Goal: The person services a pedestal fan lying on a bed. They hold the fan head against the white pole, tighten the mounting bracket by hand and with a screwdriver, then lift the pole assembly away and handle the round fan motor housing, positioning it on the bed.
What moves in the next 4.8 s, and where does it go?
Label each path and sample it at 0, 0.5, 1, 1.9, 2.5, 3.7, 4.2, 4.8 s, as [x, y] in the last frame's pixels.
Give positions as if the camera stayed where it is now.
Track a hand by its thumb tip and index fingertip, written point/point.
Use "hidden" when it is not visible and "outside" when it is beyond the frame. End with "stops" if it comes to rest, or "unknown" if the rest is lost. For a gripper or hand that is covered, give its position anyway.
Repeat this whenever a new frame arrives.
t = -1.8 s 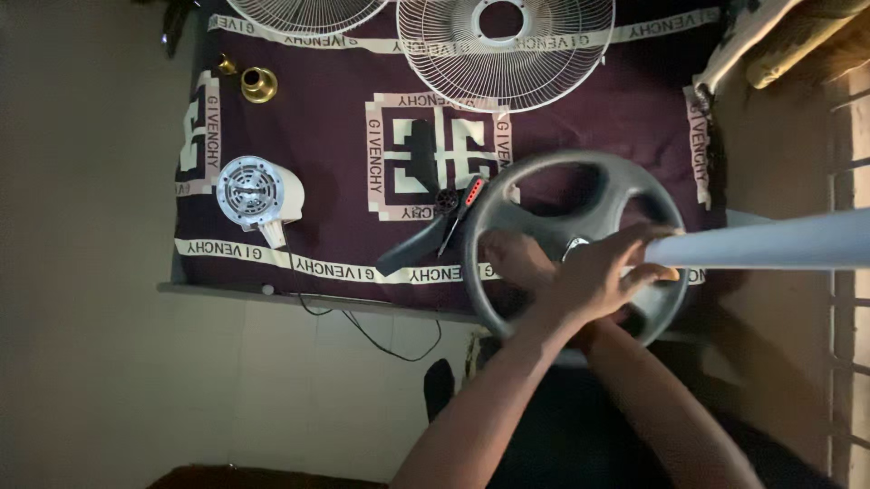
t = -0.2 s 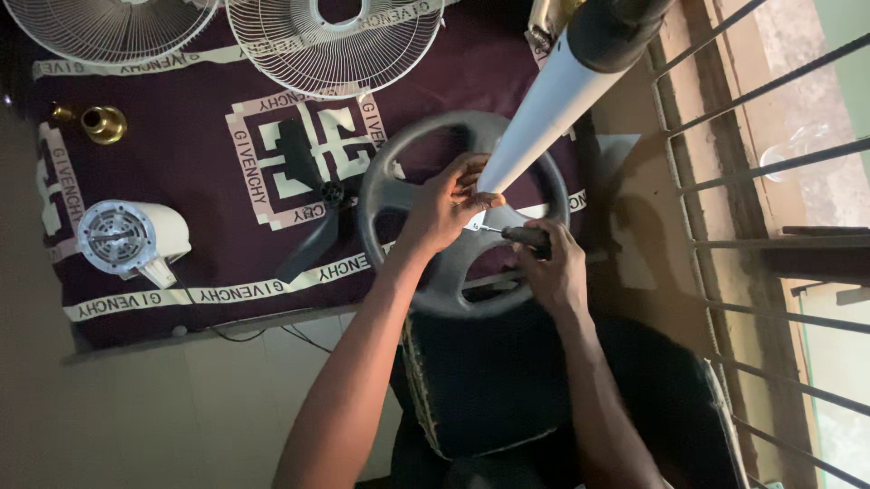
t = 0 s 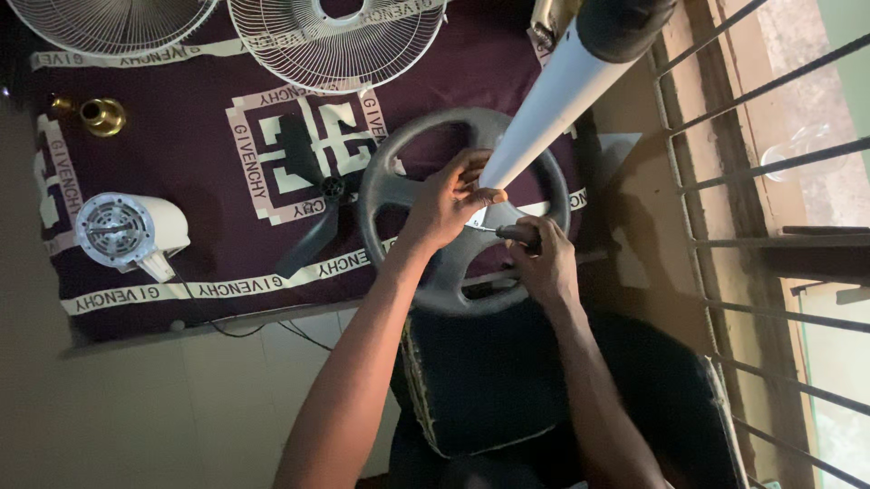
fan stand (white pole with round grey base): [508, 159] [502, 160] [501, 159] [492, 155] stops
screwdriver with red and black handle: [511, 232] [509, 228] [515, 226] [505, 225] [503, 219] [491, 217] stops
left hand: [505, 196]/[493, 158] [502, 197]/[490, 160] [500, 196]/[490, 159] [493, 190]/[484, 153] [490, 189]/[482, 153] stops
right hand: [511, 243]/[524, 219] [508, 237]/[520, 217] [517, 233]/[531, 219] [506, 232]/[521, 216] [499, 227]/[514, 214] [492, 220]/[488, 209] [497, 221]/[501, 196] [494, 217]/[496, 196]

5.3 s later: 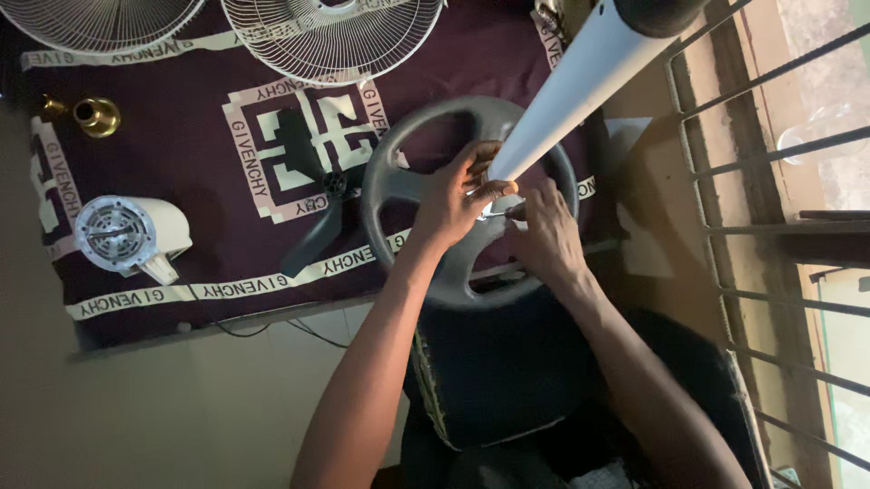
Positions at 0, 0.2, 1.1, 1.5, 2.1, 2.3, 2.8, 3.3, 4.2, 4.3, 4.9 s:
screwdriver with red and black handle: [514, 212] [515, 212] [518, 213] [519, 212] [520, 218] [519, 212] [517, 216] [514, 214] [520, 212] [520, 213] [547, 221]
right hand: [517, 221]/[521, 191] [518, 215]/[519, 182] [516, 214]/[526, 191] [523, 209]/[530, 182] [512, 222]/[524, 191] [521, 216]/[525, 197] [518, 228]/[517, 194] [520, 222]/[515, 192] [520, 215]/[526, 186] [521, 218]/[520, 188] [550, 213]/[552, 191]

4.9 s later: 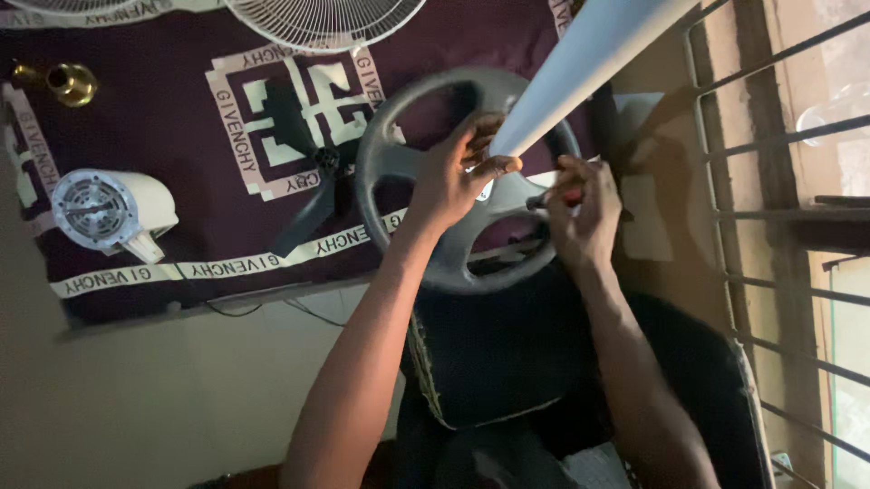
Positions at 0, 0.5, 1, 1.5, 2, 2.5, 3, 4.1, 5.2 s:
screwdriver with red and black handle: [551, 200] [500, 268] [497, 254] [502, 257] [498, 260] [492, 255] [495, 256] [480, 255] [475, 253]
right hand: [554, 191]/[558, 167] [477, 198]/[487, 192] [480, 192]/[486, 189] [481, 197]/[480, 187] [479, 196]/[489, 193] [475, 191]/[483, 188] [482, 191]/[482, 187] [475, 196]/[479, 185] [480, 199]/[478, 189]

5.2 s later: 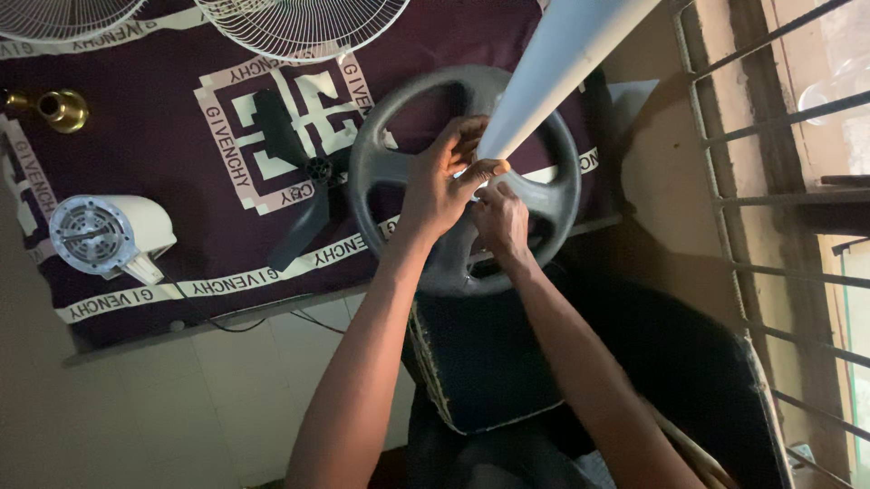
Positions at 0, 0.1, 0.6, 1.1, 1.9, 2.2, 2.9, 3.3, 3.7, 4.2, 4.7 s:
screwdriver with red and black handle: [474, 255] [473, 255] [472, 255] [473, 253] [476, 248] [496, 299] [537, 347] [546, 348] hidden hidden hidden
small silver screw: hidden hidden hidden hidden [481, 193] [493, 232] [516, 306] stops
right hand: [477, 199]/[474, 189] [478, 199]/[477, 184] [472, 197]/[474, 191] [470, 199]/[474, 187] [484, 186]/[485, 181] [510, 233]/[517, 232] [549, 298]/[549, 296] [533, 287]/[532, 284] [489, 172]/[487, 155] stops

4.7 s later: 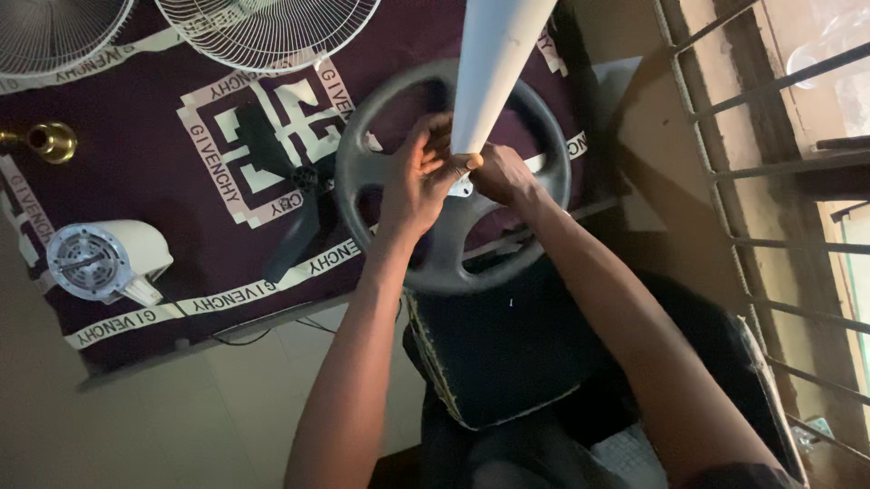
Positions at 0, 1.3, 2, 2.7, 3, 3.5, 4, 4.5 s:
fan stand (white pole with round grey base): [470, 129] [469, 139] [463, 161] [461, 185] [461, 184] [464, 176] [466, 170] [477, 177]
screwdriver with red and black handle: hidden [555, 384] [732, 488] hidden hidden hidden hidden [589, 407]
black padded chair with worn edges: [551, 342] [551, 342] [604, 425] [566, 442] [565, 457] [593, 440] [621, 431] [577, 379]
left hand: [480, 161]/[459, 123] [475, 167]/[458, 126] [468, 173]/[448, 122] [458, 179]/[436, 118] [458, 185]/[447, 133] [464, 185]/[453, 128] [465, 189]/[451, 140] [467, 184]/[447, 150]
right hand: [470, 170]/[459, 157] [543, 300]/[548, 290] outside outside outside outside outside [606, 346]/[623, 343]

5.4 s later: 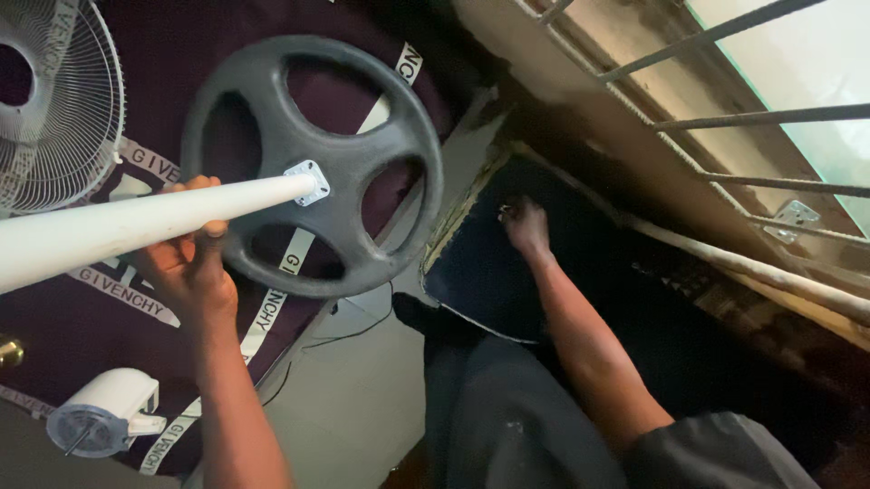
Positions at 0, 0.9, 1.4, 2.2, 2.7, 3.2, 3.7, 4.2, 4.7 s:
fan stand (white pole with round grey base): [265, 193] [211, 199] [203, 186] [137, 214] [177, 210] [218, 196] [225, 202] [229, 201] [219, 201]
screwdriver with red and black handle: hidden [490, 285] [381, 250] [422, 253] [379, 220] [312, 194] [316, 191] [319, 188] [320, 184]
left hand: [225, 222]/[184, 197] [216, 225]/[170, 176] [219, 213]/[186, 172] [181, 217]/[113, 210] [231, 212]/[191, 218] [268, 213]/[207, 203] [264, 225]/[229, 204] [266, 227]/[233, 204] [259, 227]/[228, 202]
right hand: [503, 208]/[509, 200] [473, 234]/[476, 227] [357, 186]/[366, 192] [428, 237]/[431, 214] [382, 195]/[384, 171] [301, 193]/[291, 173] [309, 189]/[293, 171] stops

